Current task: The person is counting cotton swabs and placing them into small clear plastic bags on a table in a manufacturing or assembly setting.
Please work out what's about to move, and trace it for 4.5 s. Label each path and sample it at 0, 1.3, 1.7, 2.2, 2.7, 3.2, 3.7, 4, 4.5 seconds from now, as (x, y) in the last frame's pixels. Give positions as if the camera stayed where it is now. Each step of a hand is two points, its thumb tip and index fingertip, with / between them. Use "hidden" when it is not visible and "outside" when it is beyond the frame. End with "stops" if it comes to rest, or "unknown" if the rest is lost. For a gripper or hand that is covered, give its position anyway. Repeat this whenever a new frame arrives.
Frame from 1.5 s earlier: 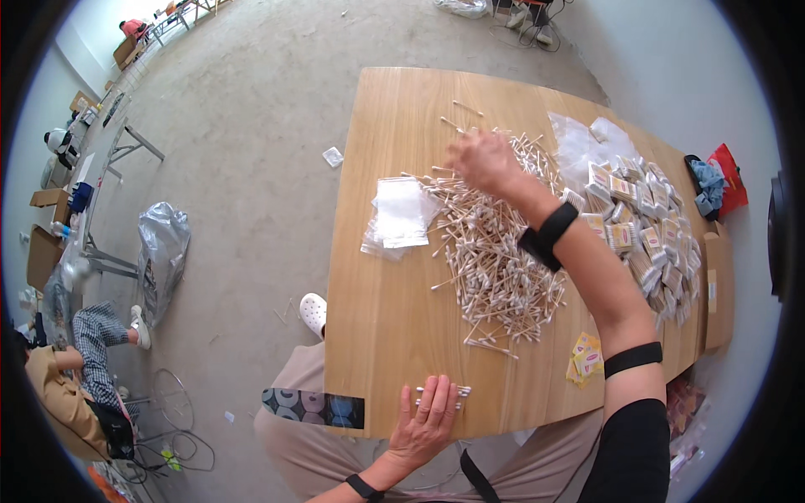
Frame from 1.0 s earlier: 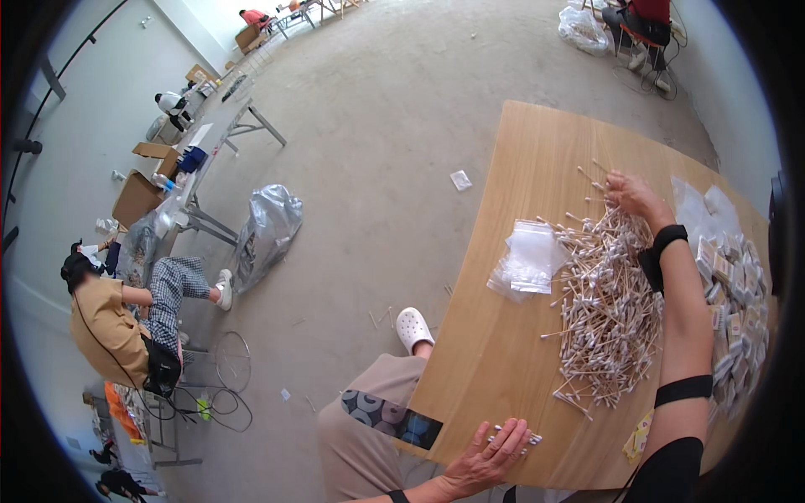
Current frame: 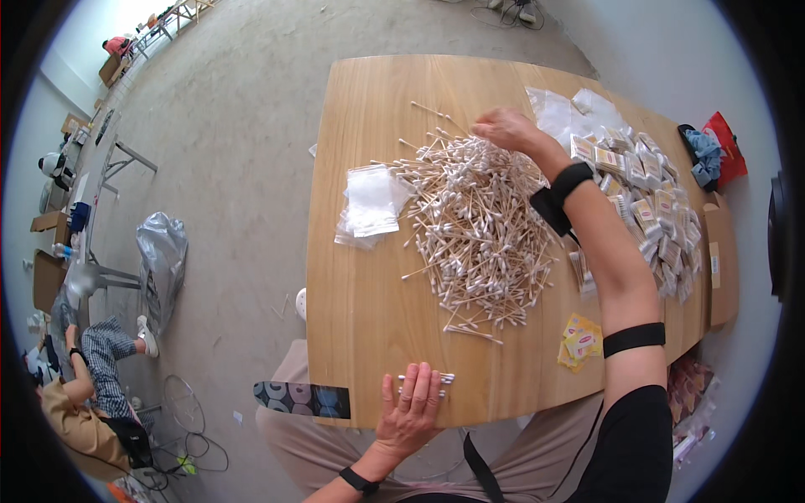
left hand: (444, 410)/(433, 373) (444, 389)/(431, 350) (448, 392)/(430, 349) (450, 393)/(433, 348) (427, 419)/(404, 373) (438, 419)/(426, 375) (445, 415)/(431, 369) (449, 405)/(437, 352) (452, 401)/(440, 349)
right hand: (470, 130)/(477, 131) (475, 341)/(465, 327) (484, 308)/(485, 292) (477, 339)/(479, 329) (461, 352)/(463, 348) (437, 356)/(438, 354) (450, 349)/(449, 347) (460, 312)/(463, 311) (470, 317)/(474, 313)

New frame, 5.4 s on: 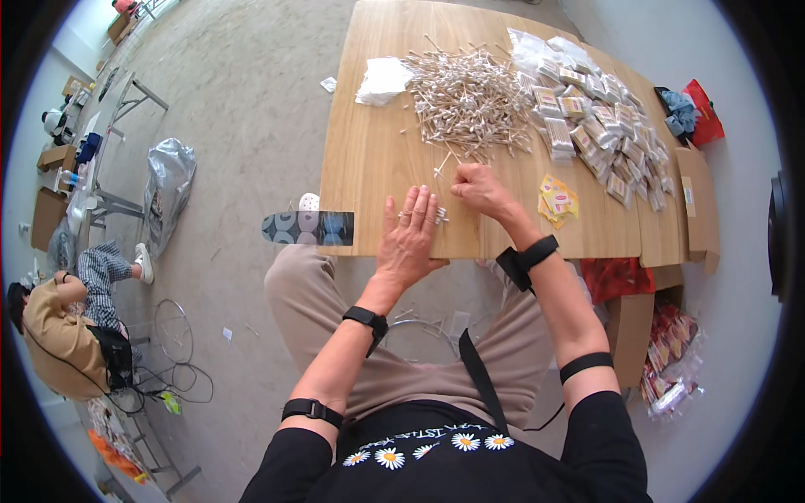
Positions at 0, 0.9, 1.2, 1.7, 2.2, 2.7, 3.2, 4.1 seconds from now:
right hand: (456, 188)/(458, 188) (449, 166)/(451, 162) (449, 189)/(450, 188) (465, 172)/(469, 172) (446, 175)/(448, 176) (444, 177)/(442, 179) (452, 147)/(460, 151) (439, 185)/(438, 186)

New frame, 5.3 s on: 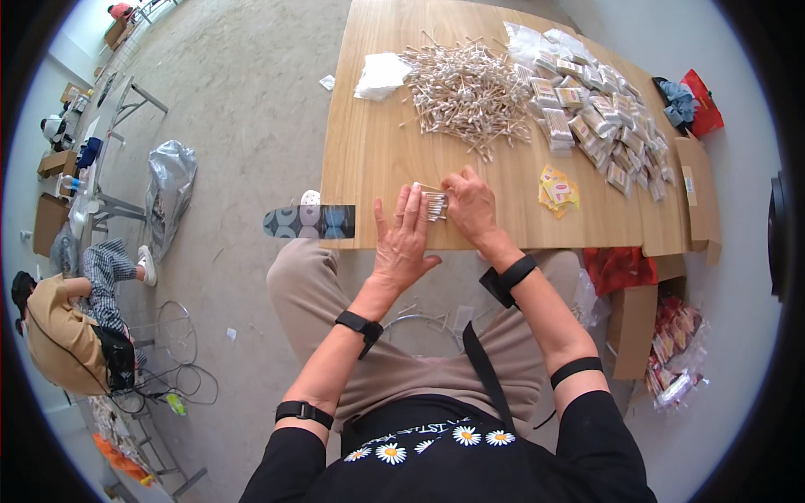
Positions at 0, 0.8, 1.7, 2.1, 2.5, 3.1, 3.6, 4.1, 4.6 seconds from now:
small bunch of cotton swabs: (429, 204) (425, 214) (412, 209) stops
left hand: (437, 263)/(423, 196) (418, 256)/(416, 194) (392, 261)/(384, 225) (402, 262)/(391, 226) (408, 256)/(393, 221) (411, 251)/(391, 217) (395, 230)/(392, 211) (389, 225)/(386, 207) (402, 239)/(403, 218)
right hand: (451, 189)/(446, 190) (431, 260)/(434, 196) (420, 237)/(422, 193) stops

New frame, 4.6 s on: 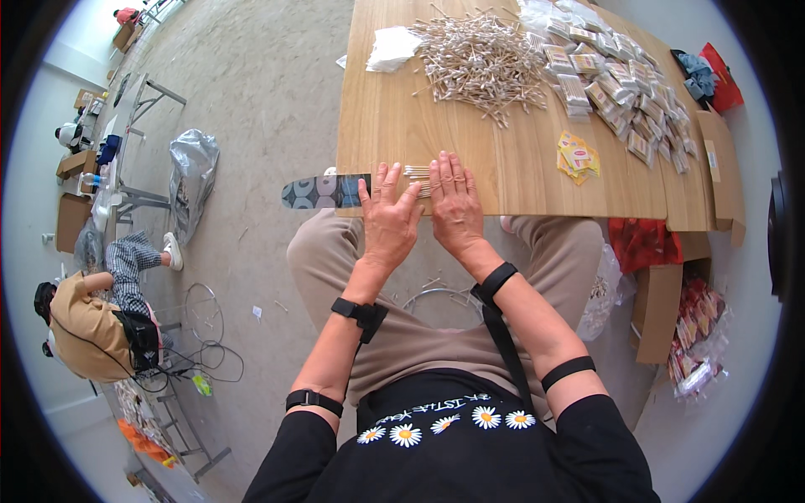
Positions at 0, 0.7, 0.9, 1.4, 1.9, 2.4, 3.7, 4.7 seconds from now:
left hand: (419, 208)/(418, 187) (404, 214)/(403, 201) (405, 216)/(407, 202) (407, 212)/(407, 197) (409, 210)/(408, 193) (408, 196)/(409, 184) (410, 194)/(405, 176) (408, 223)/(410, 180)

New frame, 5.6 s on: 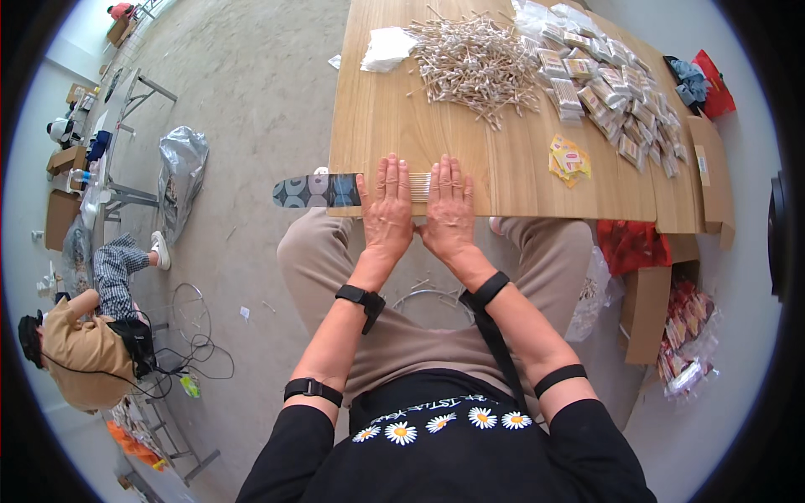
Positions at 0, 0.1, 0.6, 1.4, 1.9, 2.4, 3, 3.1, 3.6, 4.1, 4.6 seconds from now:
small bunch of cotton swabs: (420, 187) (419, 187) (405, 188) stops
yellow label card: (571, 160) (571, 160) (571, 160) (571, 160) (571, 160) (566, 155) (572, 153) (560, 142) (407, 188) stops
left hand: (404, 211)/(402, 164) (405, 213)/(401, 164) (394, 229)/(378, 171) (388, 215)/(389, 170) (383, 216)/(386, 170) (384, 225)/(385, 170) (387, 220)/(388, 169) (390, 217)/(390, 168) (391, 212)/(393, 170) (388, 221)/(395, 170) (389, 229)/(393, 174)
right hand: (419, 227)/(435, 167) (418, 225)/(436, 166) (418, 217)/(416, 166) (427, 218)/(434, 164) (448, 200)/(465, 161) (553, 154)/(575, 153) (577, 144)/(581, 146) (558, 136)/(559, 137) (414, 177)/(416, 177) (431, 163)/(434, 161) (550, 151)/(554, 139)

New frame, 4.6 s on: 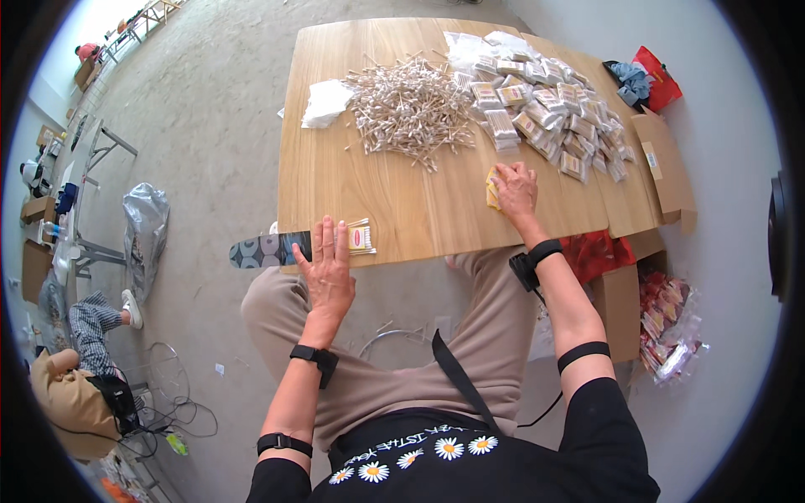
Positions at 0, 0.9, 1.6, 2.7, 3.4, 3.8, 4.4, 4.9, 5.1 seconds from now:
left hand: (345, 276)/(341, 224) (355, 265)/(346, 222) (343, 268)/(335, 221) (348, 261)/(344, 223) (341, 276)/(318, 237) (358, 278)/(333, 234) (352, 274)/(332, 219) (347, 276)/(345, 229) (347, 273)/(345, 230)
right hand: (494, 180)/(497, 168) (368, 267)/(362, 221) (362, 271)/(355, 220) (370, 270)/(368, 214) (369, 272)/(359, 220) (366, 269)/(359, 219) (357, 271)/(358, 218) (361, 261)/(356, 215) (363, 263)/(357, 216)

